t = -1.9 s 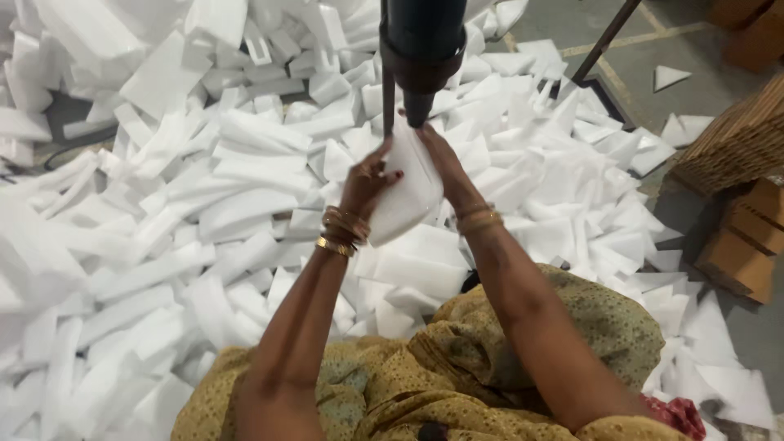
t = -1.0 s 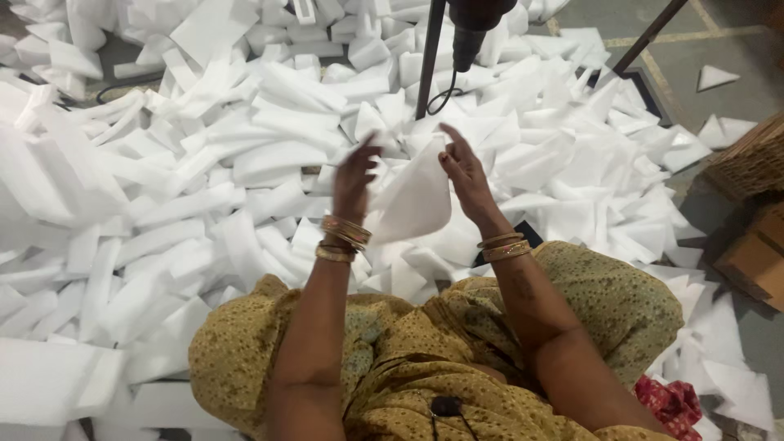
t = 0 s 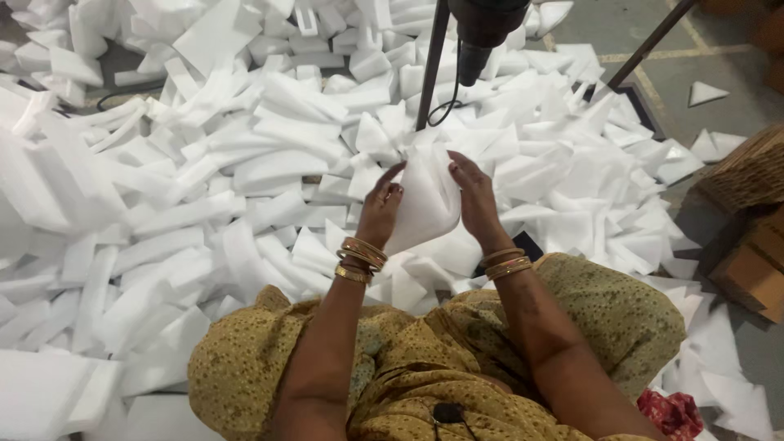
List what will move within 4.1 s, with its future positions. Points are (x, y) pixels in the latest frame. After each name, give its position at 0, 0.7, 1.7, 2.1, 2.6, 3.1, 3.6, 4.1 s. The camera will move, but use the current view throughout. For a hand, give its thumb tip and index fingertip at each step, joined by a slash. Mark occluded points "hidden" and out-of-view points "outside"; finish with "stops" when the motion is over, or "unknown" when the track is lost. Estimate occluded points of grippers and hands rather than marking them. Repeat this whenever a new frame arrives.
folded white foam corner piece: (425, 198) (437, 208) (431, 183) (411, 212) (410, 200) (404, 181) (427, 211) (431, 211)
left hand: (402, 190)/(404, 162) (433, 207)/(426, 170) (430, 168)/(429, 142) (411, 200)/(410, 166) (387, 173)/(386, 147) (334, 161)/(356, 151) (420, 204)/(409, 177) (414, 182)/(412, 167)
right hand: (454, 166)/(447, 152) (456, 169)/(443, 163) (459, 143)/(447, 124) (431, 171)/(422, 146) (441, 190)/(450, 142) (442, 222)/(453, 168) (431, 211)/(427, 183) (436, 207)/(433, 182)

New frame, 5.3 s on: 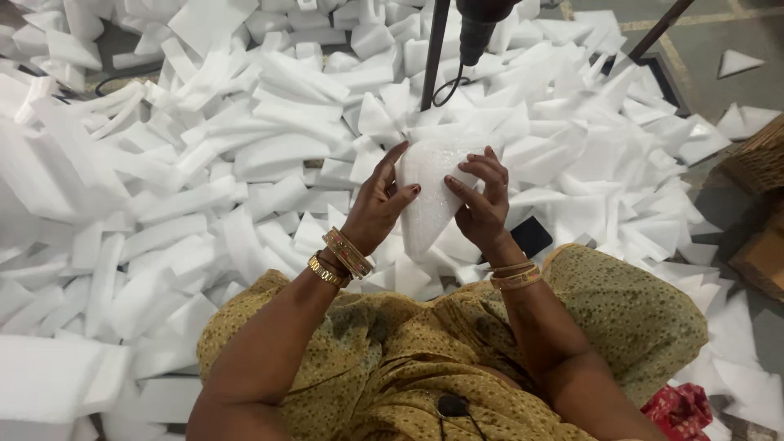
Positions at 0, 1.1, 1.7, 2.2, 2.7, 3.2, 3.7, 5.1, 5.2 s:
folded white foam corner piece: (431, 194) (431, 192) (577, 220) hidden hidden hidden hidden hidden hidden
wide rectangular white foam sheet: hidden hidden (440, 214) (440, 214) (436, 203) (434, 170) (387, 179) (335, 186) (319, 192)
small white foam offcut: hidden hidden hidden (242, 237) (263, 220) (127, 248) (149, 306) hidden hidden
left hand: (417, 189)/(407, 146) (397, 201)/(403, 153) (291, 171)/(284, 153) (261, 261)/(248, 253) (280, 232)/(236, 226) (168, 249)/(118, 257) (299, 247)/(275, 231) (327, 196)/(321, 178) (265, 198)/(261, 181)
right hand: (457, 188)/(444, 180) (472, 162)/(482, 141) (542, 159)/(531, 140) (506, 116)/(507, 116) (458, 213)/(474, 180) (461, 185)/(475, 171) (422, 190)/(432, 173) (366, 222)/(363, 199) (365, 229)/(359, 211)

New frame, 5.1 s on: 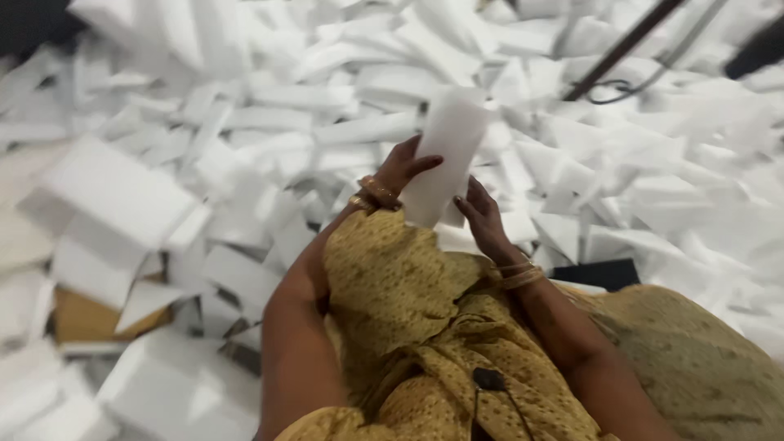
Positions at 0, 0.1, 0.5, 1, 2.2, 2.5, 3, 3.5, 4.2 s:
wide rectangular white foam sheet: (445, 153) (428, 153) outside (27, 339) hidden hidden hidden hidden hidden
long white foam strip: (371, 130) (371, 130) (371, 130) (362, 128) (471, 122) (490, 184) (493, 194) (517, 217) (554, 208)
white foam triangle: hidden hidden hidden hidden hidden (570, 203) (538, 198) (555, 206) (581, 196)
curved white foam strip: hidden hidden (455, 227) (486, 234) (477, 236) stops
left hand: (436, 160)/(434, 139) (379, 138)/(376, 120) (66, 273)/(85, 236) (350, 151)/(318, 122) (428, 145)/(443, 105) (478, 166)/(496, 130) (507, 153)/(516, 121) (536, 182)/(560, 141) (559, 160)/(578, 128)
right hand: (459, 200)/(463, 176) (453, 207)/(452, 187) (471, 211)/(476, 199) (517, 225)/(524, 214) (612, 210)/(615, 207) (597, 201)/(602, 199) (574, 182)/(583, 164) (574, 192)/(578, 168) (601, 173)/(603, 154)

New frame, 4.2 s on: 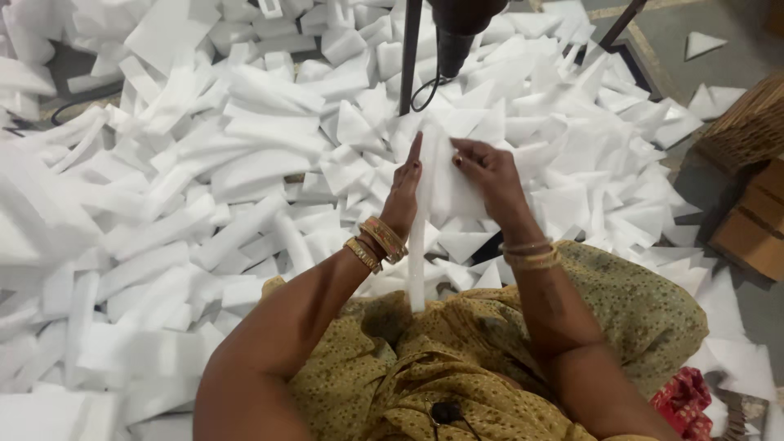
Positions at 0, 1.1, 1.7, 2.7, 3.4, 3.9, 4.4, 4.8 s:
long white foam strip: (419, 220) (409, 229) (370, 220) (319, 227) (340, 228) (354, 232) (389, 238) (409, 232)
white foam triangle: (453, 184) (443, 187) (400, 193) (339, 256) (365, 242) (373, 257) (411, 268) (435, 264)
left hand: (418, 166)/(419, 132) (407, 177)/(402, 141) (354, 176)/(340, 154) (330, 176)/(315, 161) (361, 171)/(346, 163) (371, 180)/(359, 166) (399, 197)/(392, 164) (411, 186)/(405, 155)
right hand: (456, 159)/(450, 142) (439, 162)/(433, 148) (411, 201)/(413, 173) (473, 190)/(479, 176) (445, 214)/(451, 203) (448, 175)/(444, 170) (430, 186)/(423, 171) (441, 174)/(435, 157)

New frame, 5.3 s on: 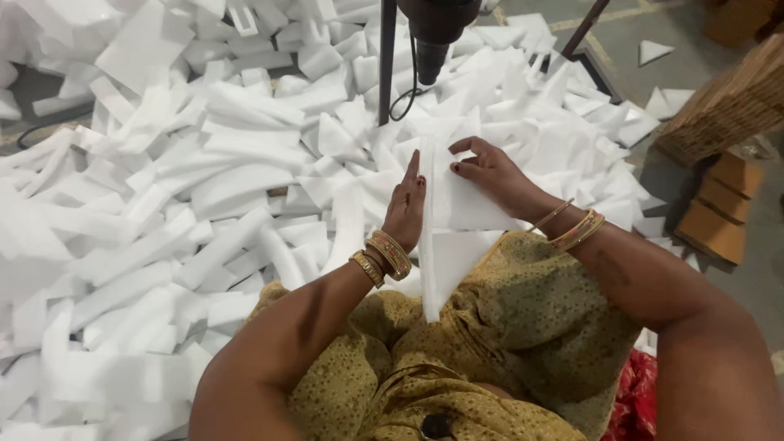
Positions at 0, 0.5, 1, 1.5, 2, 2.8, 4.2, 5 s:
long white foam strip: (428, 227) (416, 181) (434, 182) (424, 240) (432, 240) (430, 243) (416, 186) (440, 199)
white foam triangle: (457, 258) (448, 210) (468, 209) (453, 267) (452, 271) (441, 300) hidden hidden
white foam triangle: (466, 196) (450, 147) (467, 150) (465, 205) (473, 219) (458, 219) hidden hidden
left hand: (422, 179)/(416, 150) (410, 130)/(407, 106) (427, 133)/(414, 100) (408, 192)/(402, 155) (430, 197)/(422, 157) (446, 196)/(467, 200) (408, 183)/(393, 133) (434, 179)/(424, 145)
right hand: (455, 166)/(449, 154) (443, 118)/(435, 108) (461, 109)/(449, 99) (444, 170)/(437, 154) (460, 180)/(458, 164) (492, 186)/(481, 150) (477, 139)/(461, 130) (456, 141)/(439, 133)

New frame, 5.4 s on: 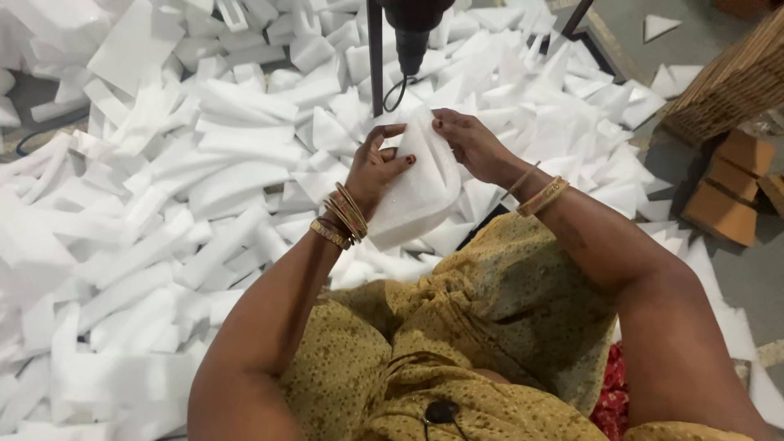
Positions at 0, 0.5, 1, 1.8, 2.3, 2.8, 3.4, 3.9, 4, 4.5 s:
long white foam strip: (416, 184) (380, 108) (414, 175) (406, 216) (378, 204) (379, 204) (387, 202) (383, 186) (381, 196) (404, 204)
left hand: (412, 159)/(407, 128) (380, 69)/(377, 47) (409, 151)/(405, 124) (406, 200)/(402, 164) (375, 192)/(366, 141) (379, 194)/(365, 143) (384, 195)/(369, 144) (345, 169)/(339, 143) (343, 168)/(341, 146) (393, 209)/(378, 152)
right hand: (436, 121)/(419, 118) (413, 41)/(400, 45) (432, 118)/(415, 101) (420, 166)/(404, 138) (417, 150)/(395, 128) (399, 208)/(399, 144) (400, 217)/(403, 145) (408, 225)/(400, 164) (406, 227)/(395, 178) (440, 153)/(428, 132)

